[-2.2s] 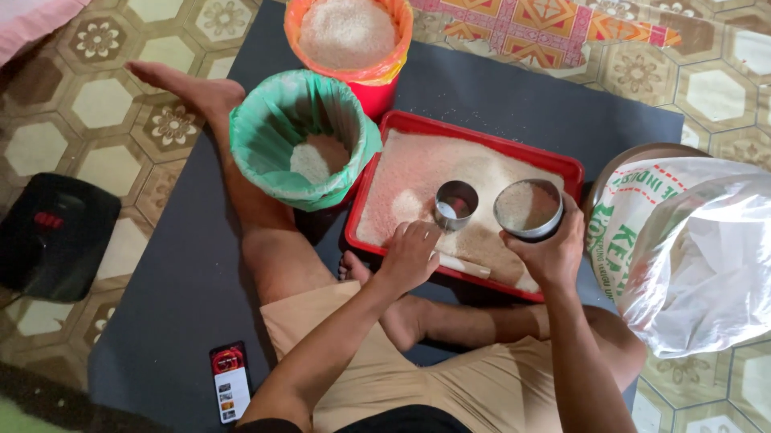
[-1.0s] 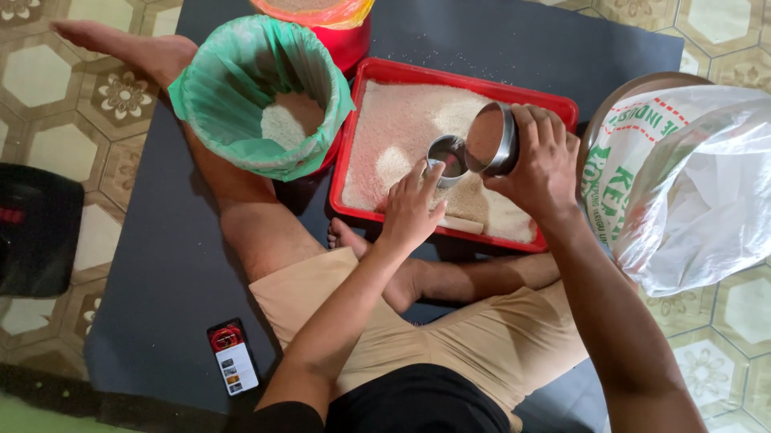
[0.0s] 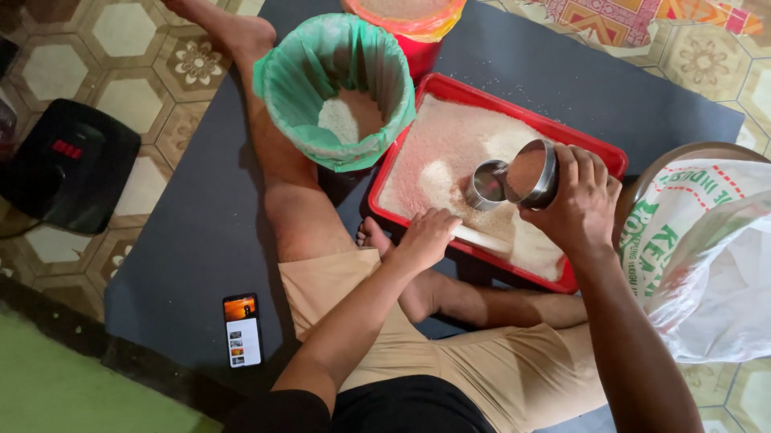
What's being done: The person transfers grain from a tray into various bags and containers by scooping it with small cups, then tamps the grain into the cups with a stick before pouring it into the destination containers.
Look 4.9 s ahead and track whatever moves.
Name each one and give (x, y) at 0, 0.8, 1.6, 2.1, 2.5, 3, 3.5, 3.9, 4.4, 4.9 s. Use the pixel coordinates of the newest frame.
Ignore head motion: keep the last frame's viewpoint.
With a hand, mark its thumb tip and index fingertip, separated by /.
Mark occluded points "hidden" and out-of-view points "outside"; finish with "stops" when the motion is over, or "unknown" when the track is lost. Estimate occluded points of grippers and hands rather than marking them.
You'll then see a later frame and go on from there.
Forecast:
large steel tumbler: (535, 174) (535, 177) (531, 178) (532, 180) (535, 180) (544, 178) (547, 177) (538, 178) (574, 164) (537, 197)
white tube stick: (471, 236) (446, 201) (436, 180) (426, 189) stops
left hand: (451, 237)/(456, 224) (428, 203)/(429, 189) (440, 198)/(427, 187) (432, 197)/(424, 179) (430, 196)/(425, 181) (432, 194)/(425, 183) (434, 197)/(426, 183) (433, 198)/(426, 183) (428, 204)/(426, 179) (428, 201)/(422, 179)
right hand: (522, 212)/(559, 144) (521, 210)/(558, 144) (522, 210)/(548, 146) (522, 213)/(543, 149) (522, 213)/(542, 150) (533, 211)/(540, 149) (537, 210)/(536, 149) (533, 213)/(523, 153) (551, 201)/(575, 138) (505, 221)/(546, 177)

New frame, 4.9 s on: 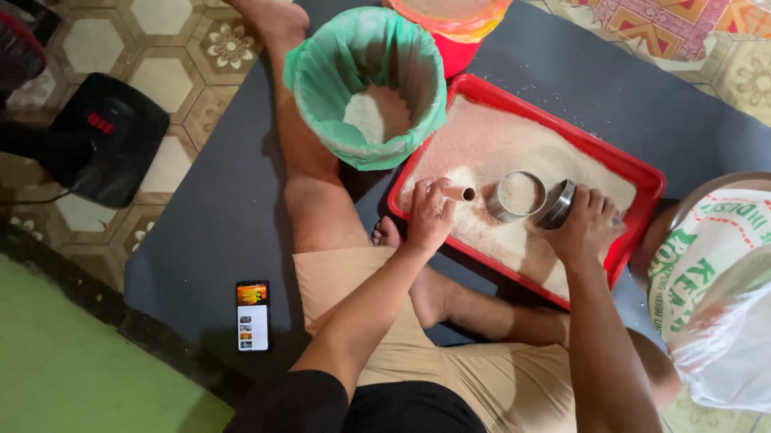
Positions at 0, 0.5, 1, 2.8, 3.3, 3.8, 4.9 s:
large steel tumbler: (566, 207) (604, 193) (589, 173) (592, 239) (598, 239) (601, 238) (594, 240)
white tube stick: (453, 192) (449, 190) (448, 189) (496, 227) stops
right hand: (529, 228)/(578, 186) (571, 215)/(645, 176) (567, 198)/(629, 146) (558, 249)/(629, 233) (559, 245)/(631, 235) (560, 243)/(633, 233) (555, 248)/(623, 235)

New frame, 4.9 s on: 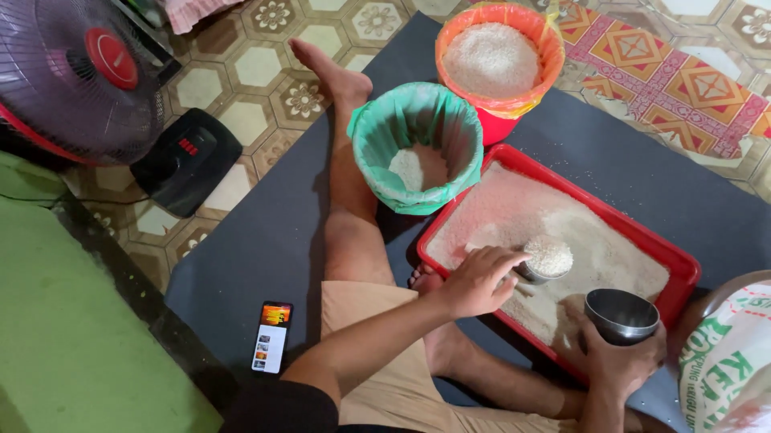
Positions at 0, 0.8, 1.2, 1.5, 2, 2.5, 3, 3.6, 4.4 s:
white tube stick: (512, 283) (500, 270) (498, 268) (498, 266) (498, 265) (498, 265) (498, 265) (498, 264) (503, 271)
left hand: (512, 279)/(527, 254) (496, 287)/(499, 259) (487, 281)/(492, 253) (485, 280)/(492, 251) (485, 279)/(492, 251) (483, 278)/(490, 251) (482, 276)/(490, 250) (483, 275)/(490, 249) (478, 268)/(491, 254)

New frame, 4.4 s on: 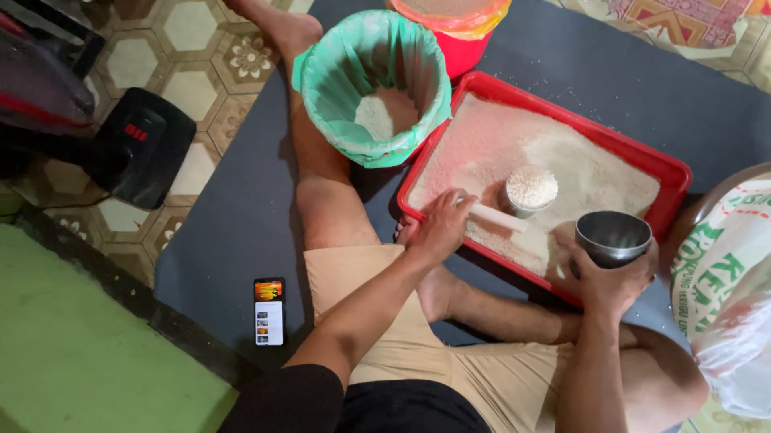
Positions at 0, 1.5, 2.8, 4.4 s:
white tube stick: (490, 214) (533, 186) (505, 243) (505, 243)
left hand: (464, 214)/(476, 198) (506, 201)/(515, 171) unknown

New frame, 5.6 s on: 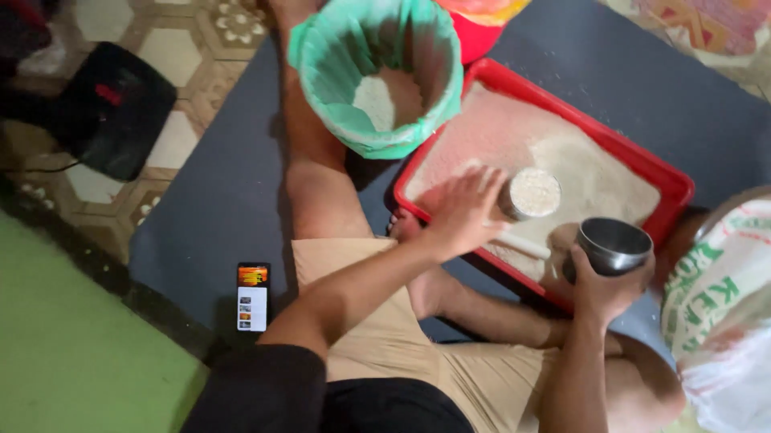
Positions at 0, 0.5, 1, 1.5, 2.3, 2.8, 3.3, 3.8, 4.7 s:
small steel measuring cup: (531, 195) (535, 199) (531, 147) (420, 48) (414, 73) (415, 71) (415, 71) (417, 76) (460, 104)
left hand: (504, 225)/(504, 169) (546, 222)/(538, 163) (552, 172)/(523, 110) (433, 36)/outside (397, 52)/(387, 36) (387, 47)/(399, 31) (380, 44)/(399, 37) (383, 41)/(401, 43) (456, 81)/(441, 54)

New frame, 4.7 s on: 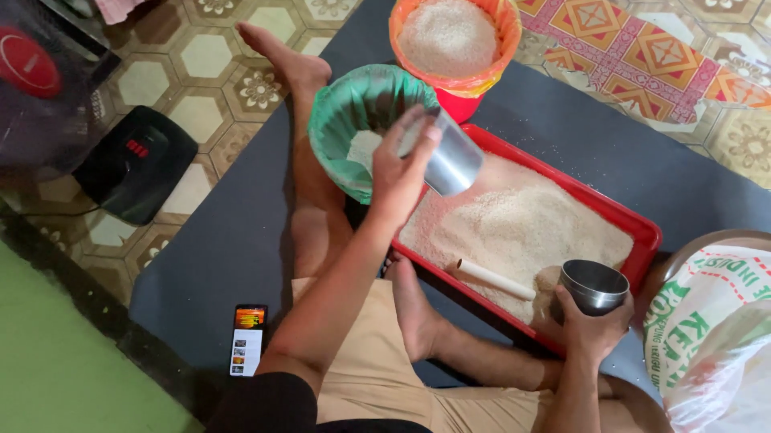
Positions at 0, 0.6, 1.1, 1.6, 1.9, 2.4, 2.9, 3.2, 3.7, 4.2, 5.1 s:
large steel tumbler: (594, 287) (589, 286) (588, 284) (591, 254) (535, 231) (563, 233) (587, 259) (595, 260) (601, 251) (585, 241) (567, 240)
small steel measuring cup: (443, 153) (472, 227) (477, 232) (492, 225) (503, 212) (516, 207) (494, 219) (500, 228) (532, 239) (520, 238) (520, 238)
white tube stick: (495, 279) (495, 279) (495, 279) (495, 279) (495, 279) (495, 279) (495, 279) (495, 279) (495, 279) (499, 285) (480, 269)
left hand: (436, 135)/(424, 113) (488, 208)/(458, 202) (483, 259)/(470, 202) (501, 242)/(471, 195) (515, 228)/(469, 186) (525, 221)/(495, 205) (499, 252)/(478, 205) (496, 250)/(503, 241) (520, 265)/(530, 252) (472, 285)/(486, 272) (459, 265)/(473, 252)
right hand: (559, 291)/(625, 288) (550, 290)/(621, 285) (550, 290)/(621, 283) (574, 270)/(608, 240) (526, 254)/(550, 213) (536, 246)/(566, 221) (552, 277)/(613, 250) (557, 280)/(625, 251) (574, 277)/(637, 240) (567, 275)/(619, 221) (563, 276)/(581, 213)

